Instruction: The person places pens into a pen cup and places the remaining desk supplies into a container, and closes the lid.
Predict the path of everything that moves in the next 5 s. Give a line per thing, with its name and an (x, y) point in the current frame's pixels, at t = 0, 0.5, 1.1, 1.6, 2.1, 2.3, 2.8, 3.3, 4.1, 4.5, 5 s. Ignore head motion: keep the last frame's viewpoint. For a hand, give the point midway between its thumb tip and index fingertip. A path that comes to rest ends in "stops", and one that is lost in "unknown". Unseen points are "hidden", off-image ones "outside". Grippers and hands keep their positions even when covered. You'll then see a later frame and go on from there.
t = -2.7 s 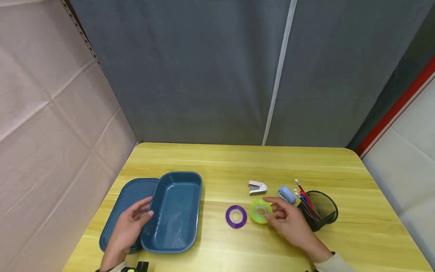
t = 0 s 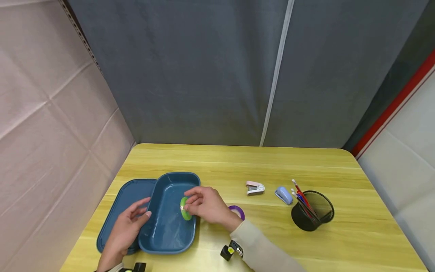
purple tape roll: (235, 215) (235, 215) (235, 215) (235, 215) (235, 215) (235, 215) (235, 215) (233, 219) (232, 215) (229, 213) (219, 208)
right hand: (183, 205) (187, 203) (203, 197) (219, 198) (228, 202) (230, 205) (231, 213) (232, 219) (231, 215) (229, 213) (220, 206)

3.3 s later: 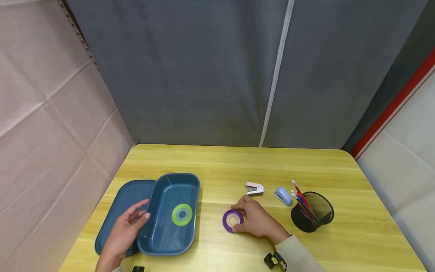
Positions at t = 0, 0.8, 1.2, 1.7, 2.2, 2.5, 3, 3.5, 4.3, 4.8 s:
purple tape roll: (233, 221) (232, 216) (229, 214) (219, 209) (206, 203) (197, 200) (187, 196) (177, 192) (177, 193) (171, 199)
right hand: (231, 220) (230, 217) (228, 214) (220, 207) (206, 201) (197, 198) (187, 193) (176, 190) (175, 189) (181, 186)

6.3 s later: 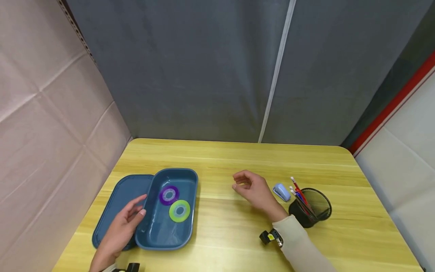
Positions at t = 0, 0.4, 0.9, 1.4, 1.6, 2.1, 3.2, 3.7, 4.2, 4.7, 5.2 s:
pink and white mini stapler: (253, 184) (253, 184) (253, 183) (253, 183) (253, 185) (252, 184) (239, 180) (227, 181) (216, 183) (201, 189) (186, 202)
right hand: (233, 183) (244, 182) (251, 184) (253, 184) (253, 185) (251, 185) (239, 181) (225, 182) (214, 184) (198, 192) (184, 206)

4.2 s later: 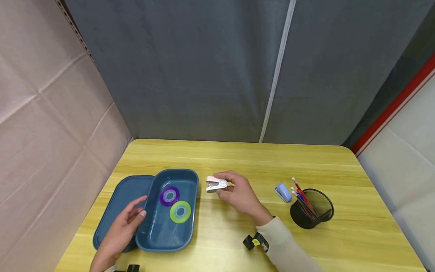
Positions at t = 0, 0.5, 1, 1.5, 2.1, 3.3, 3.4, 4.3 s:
pink and white mini stapler: (217, 184) (202, 191) (187, 203) (175, 213) (176, 219) (180, 234) stops
right hand: (214, 185) (199, 193) (185, 207) (174, 216) (170, 221) (181, 209) (183, 207) (214, 195)

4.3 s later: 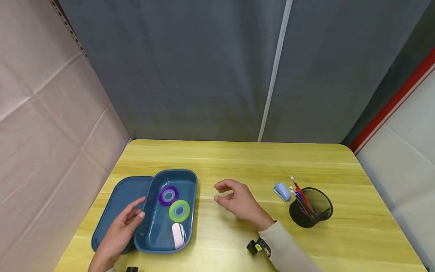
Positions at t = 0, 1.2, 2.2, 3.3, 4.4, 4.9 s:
light blue mini stapler: (282, 192) (282, 192) (282, 192) (273, 189) (262, 186) (248, 181)
right hand: (213, 195) (254, 183) (270, 180) (271, 186) (264, 183) (249, 178)

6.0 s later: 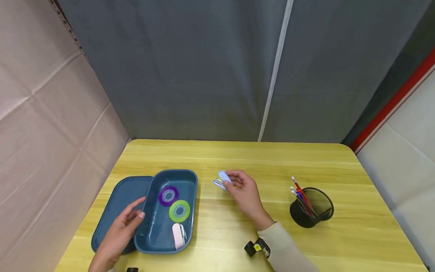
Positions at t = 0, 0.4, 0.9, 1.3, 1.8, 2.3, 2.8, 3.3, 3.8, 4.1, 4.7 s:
light blue mini stapler: (223, 181) (211, 183) (193, 188) (188, 190) (190, 186) (185, 189) stops
left hand: (143, 205) (143, 205) (143, 205) (143, 205) (143, 205) (143, 205) (143, 205) (130, 205) (116, 206) (110, 210) (107, 214)
right hand: (224, 179) (212, 183) (194, 189) (189, 188) (192, 182) (194, 183) (195, 184) (195, 188) (194, 196) (193, 200) (192, 202)

